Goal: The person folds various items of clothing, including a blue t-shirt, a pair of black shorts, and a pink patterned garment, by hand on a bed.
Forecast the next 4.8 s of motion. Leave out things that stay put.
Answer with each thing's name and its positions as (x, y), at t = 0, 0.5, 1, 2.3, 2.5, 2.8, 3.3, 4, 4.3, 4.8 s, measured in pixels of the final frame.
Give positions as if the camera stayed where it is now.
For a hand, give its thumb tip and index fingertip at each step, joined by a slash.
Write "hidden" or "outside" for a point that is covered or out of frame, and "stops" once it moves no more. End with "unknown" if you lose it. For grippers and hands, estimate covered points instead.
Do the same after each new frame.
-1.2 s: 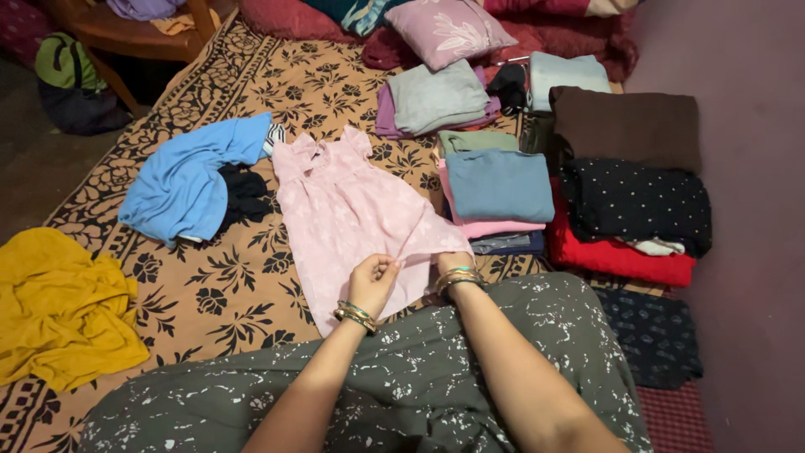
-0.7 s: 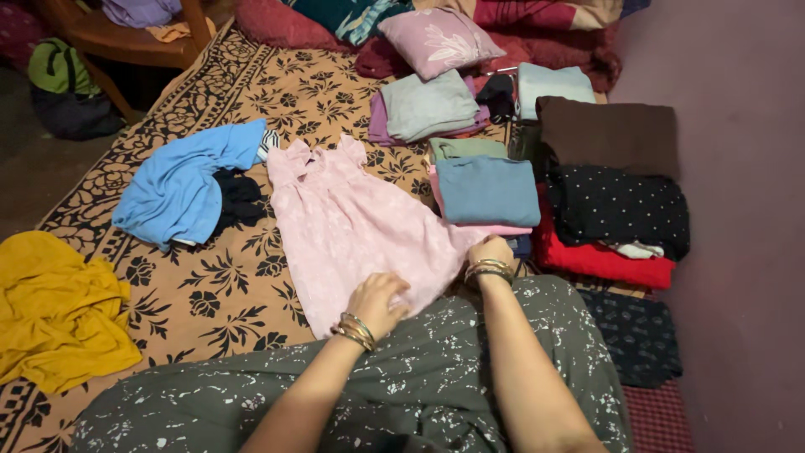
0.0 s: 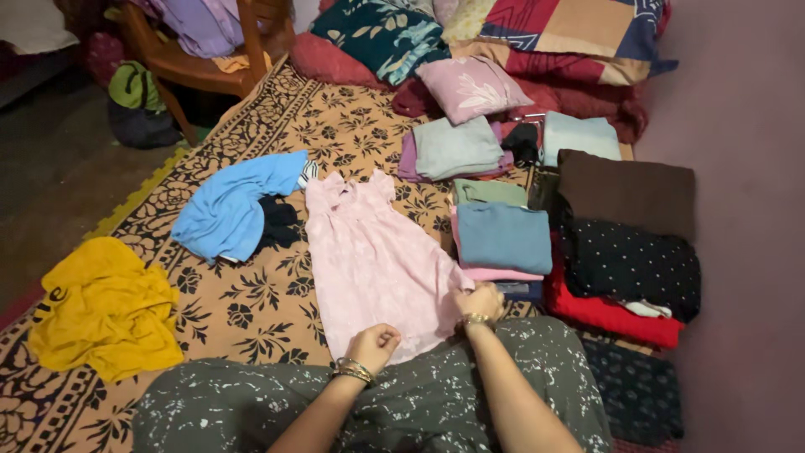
pink patterned dress: (375, 267) (359, 267) (361, 285) (349, 272) (355, 273) (356, 276) (352, 282) stops
left hand: (398, 339)/(396, 336) (378, 322)/(377, 329) (382, 353)/(374, 355) (371, 326)/(372, 337) (372, 334)/(370, 347) (358, 316)/(350, 320) (332, 330)/(329, 333) (372, 368)/(376, 355) (374, 357)/(364, 352) (342, 333)/(327, 344)
right hand: (452, 293)/(465, 289) (382, 353)/(375, 339) (377, 231)/(384, 230) (374, 341)/(373, 302) (377, 365)/(373, 321) (378, 371)/(365, 358) (408, 343)/(406, 324) (445, 328)/(445, 331) (433, 320)/(436, 316) (410, 316)/(421, 323)

